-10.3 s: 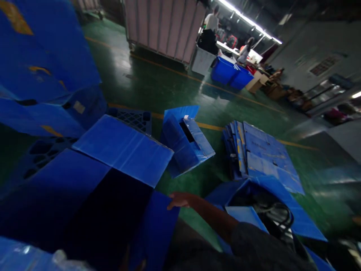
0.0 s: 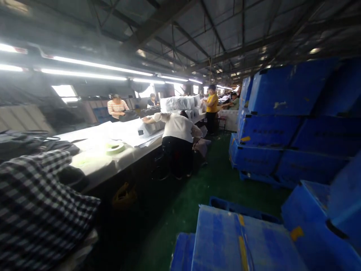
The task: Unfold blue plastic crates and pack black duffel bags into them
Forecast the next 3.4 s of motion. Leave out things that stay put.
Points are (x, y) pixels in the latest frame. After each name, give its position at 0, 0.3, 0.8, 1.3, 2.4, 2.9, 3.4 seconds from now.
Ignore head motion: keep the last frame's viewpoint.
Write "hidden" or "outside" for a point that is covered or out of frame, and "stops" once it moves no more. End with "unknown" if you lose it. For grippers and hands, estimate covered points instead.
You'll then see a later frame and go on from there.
strip of clear packing tape: outside (251, 269) outside (198, 221) outside outside outside

